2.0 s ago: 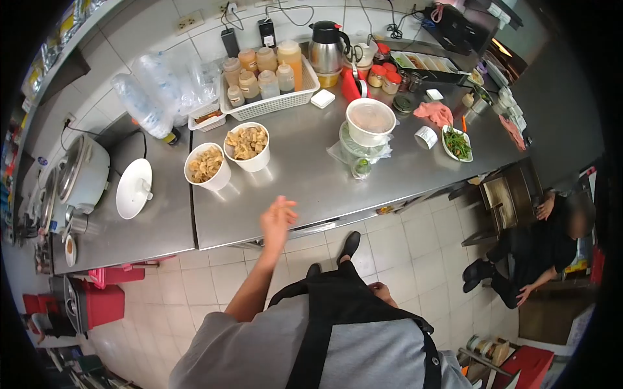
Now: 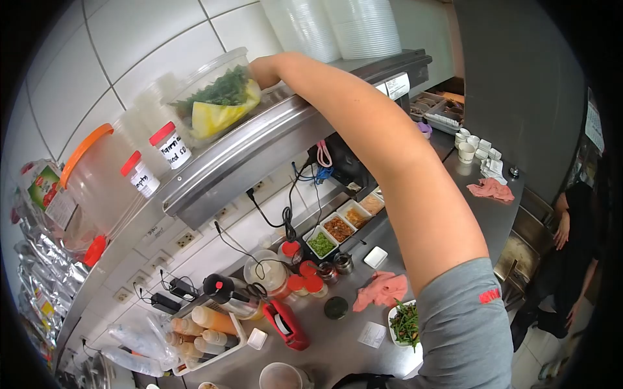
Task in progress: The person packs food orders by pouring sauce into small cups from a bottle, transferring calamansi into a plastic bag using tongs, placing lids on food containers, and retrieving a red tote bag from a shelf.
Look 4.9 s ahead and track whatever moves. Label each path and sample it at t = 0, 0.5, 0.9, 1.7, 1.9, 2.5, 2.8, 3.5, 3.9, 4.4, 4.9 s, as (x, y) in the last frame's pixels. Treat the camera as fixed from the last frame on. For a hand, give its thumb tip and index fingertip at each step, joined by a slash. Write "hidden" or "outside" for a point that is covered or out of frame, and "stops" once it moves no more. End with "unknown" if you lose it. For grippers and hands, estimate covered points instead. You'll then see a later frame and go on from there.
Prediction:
clear round plastic lid: hidden hidden (290, 22) outside outside outside outside (232, 387) outside outside outside
clear round plastic lid: hidden hidden (296, 20) outside outside outside stops
clear round plastic lid: hidden hidden (298, 20) outside outside outside (237, 381) (264, 373) stops
white paper bowl of fried food: (208, 386) (208, 386) (208, 386) (208, 386) (208, 386) (208, 386) (208, 386) outside outside outside outside

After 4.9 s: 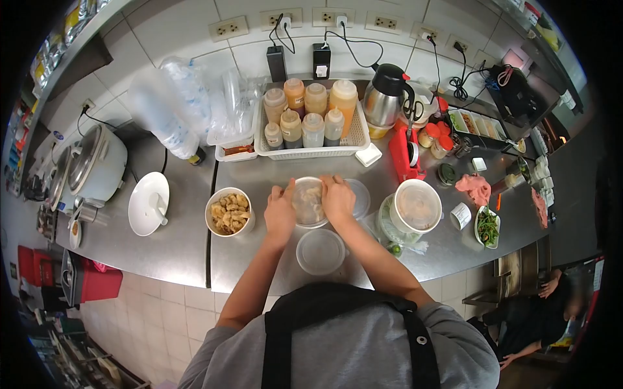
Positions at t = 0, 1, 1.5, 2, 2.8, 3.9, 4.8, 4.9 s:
clear round plastic lid: (309, 201) (309, 210) stops
white paper bowl of fried food: (309, 203) (308, 212) stops
left hand: (287, 201)/(293, 181) (296, 219)/(288, 191) (301, 191)/(305, 188) (299, 191)/(302, 190) (285, 202)/(288, 192) (257, 269)/(259, 265) (272, 267)/(274, 263) (270, 268)/(272, 264)
right hand: (325, 185)/(323, 181) (324, 197)/(328, 185) (322, 201)/(319, 193) (320, 199)/(318, 193) (319, 194)/(321, 191) (340, 59)/(352, 52) (334, 97)/(331, 96) (336, 96)/(336, 93)

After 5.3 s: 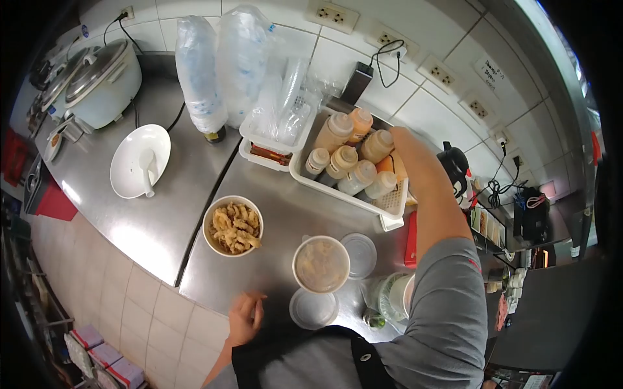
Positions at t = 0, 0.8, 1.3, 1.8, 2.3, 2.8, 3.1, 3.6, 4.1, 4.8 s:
black device with cable and white charger: hidden (400, 131) (520, 153) (583, 277) (493, 385) outside (419, 388) (460, 368) hidden hidden
left hand: (259, 301)/(262, 299) (257, 303)/(261, 300) (229, 322)/(234, 319) (231, 336)/(238, 335) outside (392, 385)/(385, 388) (417, 376)/(411, 377) (458, 366)/(453, 360) (408, 369)/(403, 369) (424, 377)/(417, 378)
right hand: (383, 149)/(387, 145) (406, 140)/(411, 130) (530, 152)/(518, 161) unknown

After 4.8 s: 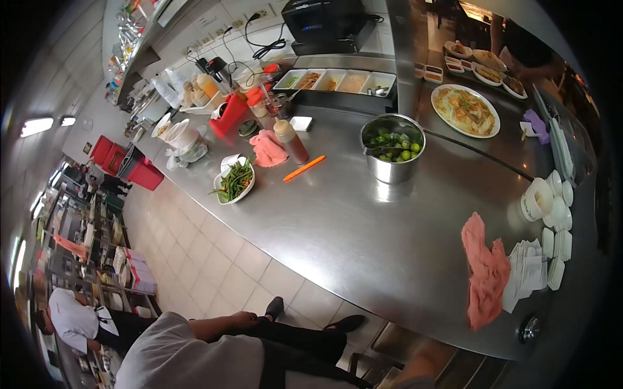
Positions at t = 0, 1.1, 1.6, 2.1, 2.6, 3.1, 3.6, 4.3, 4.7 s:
left hand: (259, 323)/(257, 322) (248, 316)/(252, 315) (204, 280)/(209, 276) (188, 271)/(192, 271) (177, 249)/(180, 250) (208, 220)/(211, 221) (213, 275)/(216, 277) (227, 353)/(229, 351) outside
right hand: (494, 297)/(485, 296) (447, 330)/(443, 329) (256, 283)/(258, 287) (158, 147)/(162, 142) (185, 128)/(191, 124) (177, 252)/(186, 257) (173, 324)/(176, 325) outside outside

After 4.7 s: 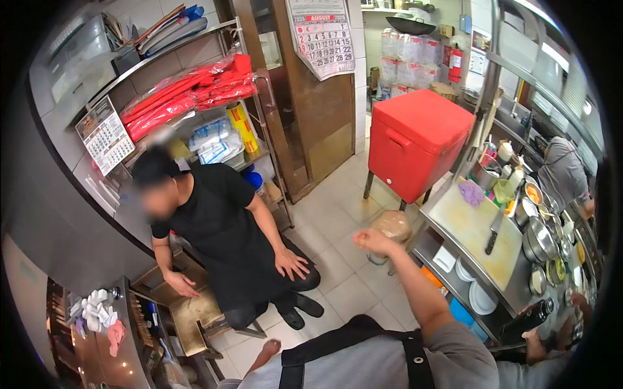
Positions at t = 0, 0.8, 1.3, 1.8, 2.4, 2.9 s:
red tote bag: hidden (242, 63) (238, 62) (236, 58) (238, 93) outside
left hand: (281, 339)/(281, 341) (267, 123)/(266, 115) (256, 70)/(243, 64) (259, 72)/(247, 67) (255, 123)/(240, 114) outside
right hand: (354, 239)/(354, 239) (247, 55)/(252, 54) (243, 57)/(248, 53) (240, 45)/(239, 47) (254, 95)/(251, 103) outside

